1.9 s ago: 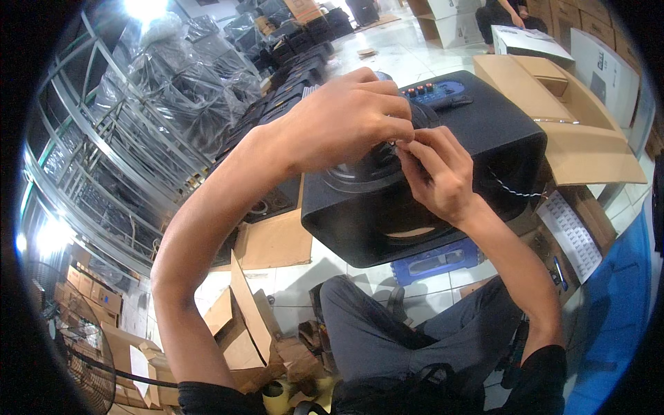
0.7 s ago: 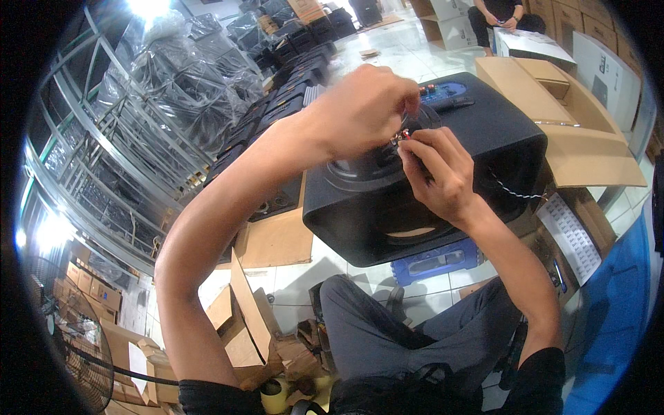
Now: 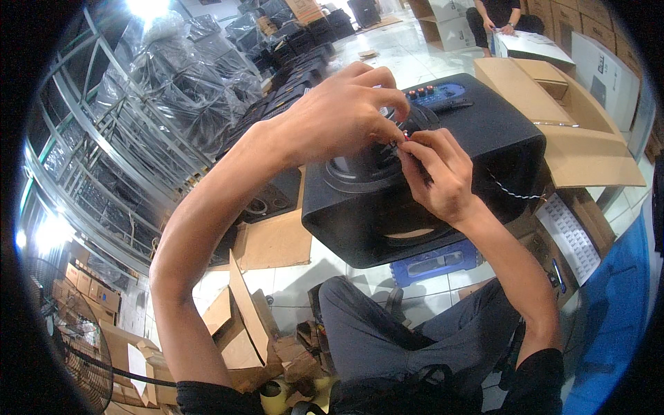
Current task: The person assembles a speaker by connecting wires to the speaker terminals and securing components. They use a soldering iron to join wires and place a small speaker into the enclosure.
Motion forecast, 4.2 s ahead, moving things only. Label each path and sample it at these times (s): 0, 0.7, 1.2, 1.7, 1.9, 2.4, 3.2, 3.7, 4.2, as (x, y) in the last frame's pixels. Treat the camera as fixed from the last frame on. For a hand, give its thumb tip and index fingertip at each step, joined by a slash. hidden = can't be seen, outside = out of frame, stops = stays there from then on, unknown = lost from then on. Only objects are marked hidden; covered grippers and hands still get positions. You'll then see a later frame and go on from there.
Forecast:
left hand: (376, 141)/(398, 141) (375, 146)/(381, 139) (389, 152)/(388, 149) (381, 157)/(377, 149) (393, 149)/(391, 138) (394, 158)/(387, 143) (365, 304)/(358, 296) (323, 349)/(324, 349) (331, 363)/(328, 357)
right hand: (404, 154)/(407, 145) (405, 155)/(407, 147) (406, 154)/(409, 146) (408, 154)/(409, 145) (409, 154)/(411, 145) (428, 184)/(433, 158) (492, 282)/(499, 277) (496, 281)/(505, 280) (491, 282)/(502, 282)

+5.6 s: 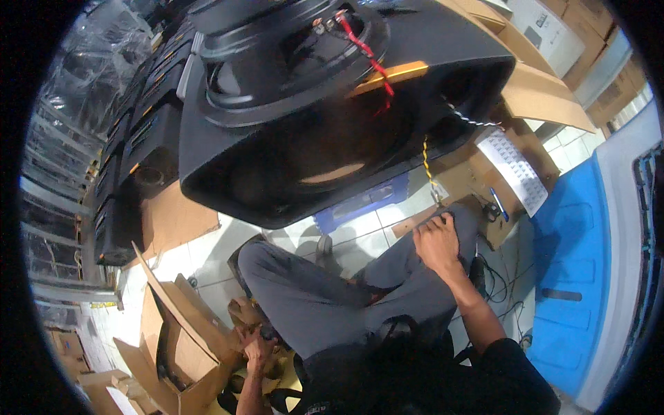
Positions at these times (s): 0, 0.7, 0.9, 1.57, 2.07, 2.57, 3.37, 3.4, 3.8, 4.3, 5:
small black cone tweeter: (268, 333) (270, 328) (329, 352) (321, 342) stops
small speaker with silver magnet: hidden hidden hidden hidden hidden hidden (164, 293) (164, 293) (167, 300) (154, 314) (317, 299)
left hand: (270, 341)/(259, 331) (286, 330)/(274, 319) (320, 335)/(339, 336) (234, 365)/(243, 364) (181, 353)/(176, 348) (159, 323)/(147, 324) (177, 306)/(154, 287) (177, 306)/(154, 287) (174, 318)/(161, 290) (169, 331)/(150, 303) (290, 305)/(329, 280)
right hand: (416, 230)/(425, 231) (427, 218)/(433, 218) (426, 216)/(434, 212) (433, 212)/(441, 208) (434, 215)/(440, 203) (427, 213)/(445, 212) (428, 218)/(437, 215) (429, 218)/(437, 214) (422, 218)/(431, 213) (426, 217)/(436, 209) (354, 314)/(345, 263)

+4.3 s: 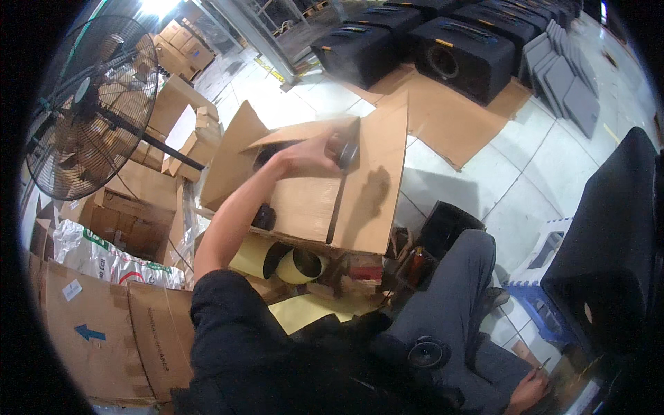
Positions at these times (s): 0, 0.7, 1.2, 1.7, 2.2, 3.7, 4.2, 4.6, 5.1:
small speaker with silver magnet: (343, 149) (494, 352) (503, 379) (518, 383) (509, 384) hidden hidden hidden hidden
black speaker enclosure: (607, 249) (607, 249) (607, 249) (607, 249) (599, 262) (627, 284) stops
left hand: (337, 177)/(350, 137) (499, 348)/(508, 349) (503, 368)/(502, 362) (574, 279)/(571, 214) (578, 230)/(568, 203) outside/(558, 390) (522, 403)/(546, 379) (522, 403)/(546, 383) (526, 402)/(542, 392)
right hand: (535, 367)/(541, 370) (495, 390)/(533, 362) (505, 397)/(527, 365) (522, 396)/(536, 374) (511, 393)/(524, 377) unknown

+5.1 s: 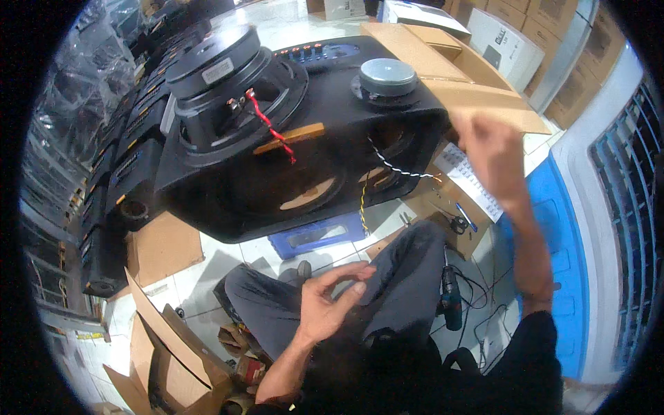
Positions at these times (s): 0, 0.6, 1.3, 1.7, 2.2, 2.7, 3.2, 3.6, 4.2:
white and black twisted wire: (400, 171) (426, 187) (423, 190) (421, 175) (413, 173) (399, 171) (395, 174) (412, 178) (415, 181)
left hand: (363, 286)/(365, 264) (415, 191)/(421, 177) (402, 198)/(412, 191) (408, 185)/(414, 164) (403, 182)/(402, 150) (396, 178)/(393, 150) (401, 170)/(401, 156) (392, 190)/(405, 160) (399, 180)/(401, 168)
right hand: (452, 123)/(462, 128) (441, 185)/(436, 186) (431, 180)/(428, 185) (437, 188)/(441, 187) (435, 188)/(440, 187) (434, 198)/(437, 198) (429, 204)/(433, 204) (435, 170)/(441, 168) (426, 192)/(434, 175)

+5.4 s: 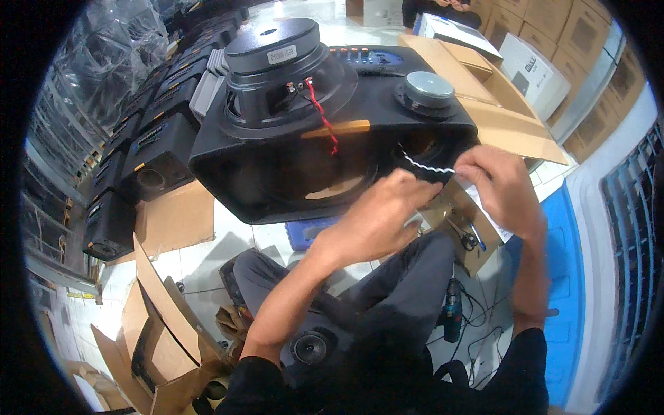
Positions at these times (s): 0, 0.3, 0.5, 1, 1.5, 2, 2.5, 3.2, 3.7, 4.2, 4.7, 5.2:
white and black twisted wire: (428, 168) (420, 144) (413, 126) (414, 106) (429, 107) (436, 112) (444, 117) (448, 117) (451, 117) (453, 118) stops
thin stick tool: hidden hidden hidden hidden hidden hidden (483, 136) (484, 141) (480, 127) (475, 113) (470, 98) hidden
left hand: (416, 222)/(434, 189) (425, 130)/(421, 102) (418, 121)/(405, 100) (415, 117)/(408, 111) (425, 118)/(399, 63) (432, 124)/(422, 81) (442, 128)/(421, 77) (443, 119)/(426, 83) (442, 119)/(424, 91) (440, 116)/(432, 88) stops
right hand: (465, 169)/(466, 167) (438, 119)/(438, 115) (419, 101)/(419, 96) (423, 100)/(422, 92) (439, 104)/(438, 98) (452, 106)/(453, 101) (459, 101)/(457, 100) (459, 113)/(456, 114) (460, 131)/(464, 124) (466, 127)/(460, 114) (477, 112)/(476, 103) (463, 115)/(471, 118)

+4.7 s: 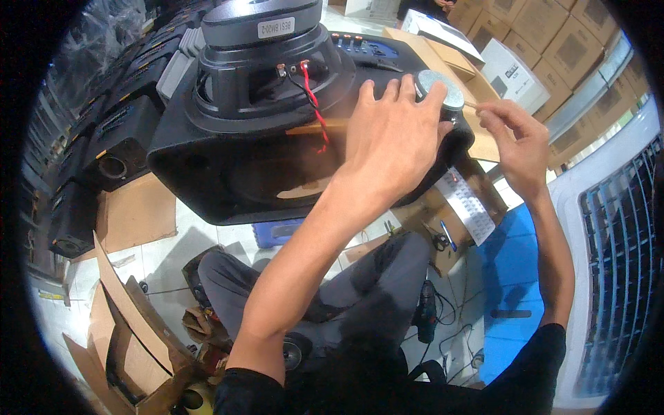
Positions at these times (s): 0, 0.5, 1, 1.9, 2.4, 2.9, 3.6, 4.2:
right hand: (478, 120)/(477, 110) (462, 121)/(467, 125) (463, 114)/(468, 127) (467, 131)/(464, 119) (463, 125)/(466, 120) (462, 121)/(476, 134) (470, 129)/(468, 119) (468, 128)/(463, 118)

